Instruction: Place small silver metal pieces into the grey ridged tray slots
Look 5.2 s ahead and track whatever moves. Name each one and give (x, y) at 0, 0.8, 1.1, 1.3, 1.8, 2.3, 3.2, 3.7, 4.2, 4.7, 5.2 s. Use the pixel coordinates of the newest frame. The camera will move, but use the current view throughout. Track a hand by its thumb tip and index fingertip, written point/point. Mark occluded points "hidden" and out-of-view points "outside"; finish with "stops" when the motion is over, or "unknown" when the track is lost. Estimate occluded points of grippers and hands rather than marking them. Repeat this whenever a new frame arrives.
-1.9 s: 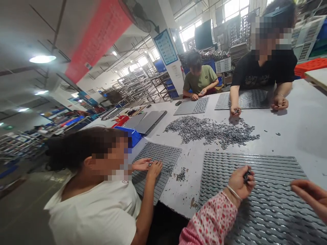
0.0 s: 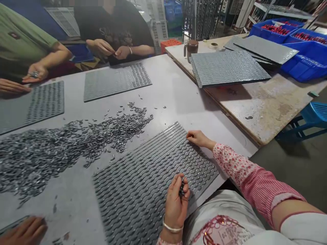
handful of small silver metal pieces: (182, 188) (181, 183) (180, 184) (179, 185) (180, 186) (181, 186) (163, 193) (164, 194) (161, 191) (162, 193) (163, 190)
left hand: (181, 178)/(182, 176) (179, 174)/(180, 172) (177, 174)/(179, 171) (178, 175)/(177, 172) (180, 176)/(179, 174) (180, 176)/(178, 174) (160, 184)/(162, 181) (161, 185)/(163, 182) (158, 183)/(159, 184) (159, 185)/(160, 182) (159, 183)/(160, 176)
right hand: (189, 138)/(187, 139) (183, 163)/(184, 164) (180, 174)/(182, 173) (185, 152)/(185, 152) (192, 137)/(190, 137) (190, 137)/(190, 137) (160, 158)/(161, 159) (160, 159)/(160, 160) (158, 178)/(160, 177) (163, 154)/(166, 154) (160, 175)/(162, 172)

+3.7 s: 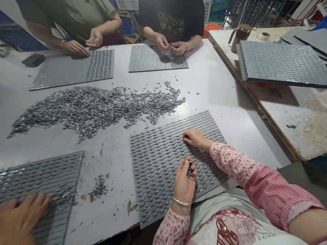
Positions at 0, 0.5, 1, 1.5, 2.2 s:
left hand: (188, 161)/(189, 160) (185, 158)/(185, 160) (185, 161)/(186, 159) (185, 159)/(187, 153) (192, 159)/(191, 159)
right hand: (185, 139)/(184, 140) (187, 155)/(187, 154) (189, 136)/(191, 137) (188, 153)/(189, 151) (193, 160)/(192, 158)

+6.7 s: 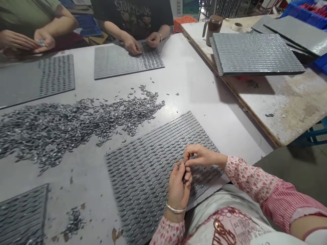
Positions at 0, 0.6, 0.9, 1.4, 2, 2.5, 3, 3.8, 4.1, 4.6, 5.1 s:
handful of small silver metal pieces: (184, 177) (183, 173) (183, 174) (185, 175) (184, 172) (187, 173) (187, 173) (189, 173) (189, 172) (188, 175) (187, 174)
right hand: (185, 165)/(187, 163) (187, 134)/(190, 134) (186, 147)/(187, 148) (185, 167)/(184, 164) (187, 149)/(188, 150) (192, 132)/(192, 133) (191, 154)/(189, 152) (196, 129)/(195, 130) (195, 133)/(195, 133) (193, 146)/(193, 148) (200, 126)/(202, 126)

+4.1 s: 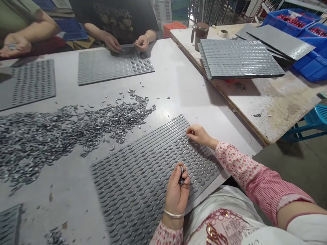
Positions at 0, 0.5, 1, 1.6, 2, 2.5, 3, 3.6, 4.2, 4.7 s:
handful of small silver metal pieces: (182, 177) (181, 180) (180, 180) (171, 185) (165, 187) (166, 189) (165, 190) (165, 185) (168, 188) (167, 183)
left hand: (180, 167)/(181, 165) (178, 166)/(179, 168) (179, 170)/(178, 165) (169, 173)/(170, 171) (162, 178)/(163, 174) (163, 178)/(164, 175) (162, 177)/(163, 175) (163, 175)/(164, 171) (165, 175)/(165, 172) (164, 174)/(165, 169)
right hand: (187, 136)/(187, 137) (184, 150)/(185, 152) (192, 129)/(194, 129) (168, 173)/(171, 172) (162, 146)/(161, 149) (159, 147)/(159, 148) (158, 147)/(159, 148) (163, 152)/(163, 152) (164, 146)/(165, 146) (166, 151)/(167, 151)

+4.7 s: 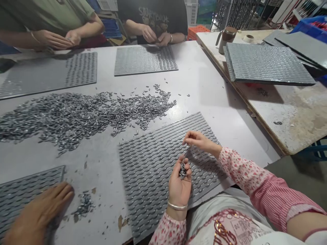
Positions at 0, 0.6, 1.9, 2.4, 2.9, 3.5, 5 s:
handful of small silver metal pieces: (183, 171) (184, 172) (187, 172) (188, 172) (188, 170) stops
left hand: (181, 162)/(182, 158) (182, 165)/(183, 160) (185, 162)/(185, 155) (185, 162)/(187, 159) (187, 162)/(189, 157) (186, 163)/(188, 160) (189, 160)/(189, 157)
right hand: (185, 141)/(185, 142) (185, 135)/(186, 136) (186, 164)/(184, 160) (188, 159)/(188, 160) (191, 136)/(191, 136) (191, 132)/(190, 133) (193, 139)/(192, 140)

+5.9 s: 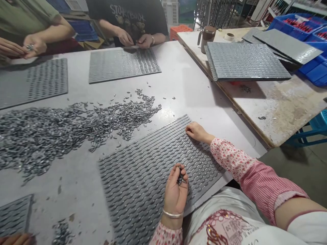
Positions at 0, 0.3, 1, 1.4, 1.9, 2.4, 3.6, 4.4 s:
handful of small silver metal pieces: (180, 178) (180, 179) (180, 181) (181, 181) (180, 176) (181, 179) (177, 180) (171, 183)
left hand: (178, 169)/(179, 165) (177, 167)/(178, 166) (178, 170)/(180, 168) (178, 167)/(179, 167) (176, 170)/(178, 163) (179, 171)/(180, 167) (174, 172)/(173, 167) (169, 176)/(167, 173)
right hand: (188, 132)/(187, 133) (184, 150)/(182, 148) (192, 130)/(190, 131) (189, 135)/(189, 135) (186, 141)/(185, 141) (195, 128)/(194, 128) (174, 162)/(173, 162) (163, 144)/(164, 145)

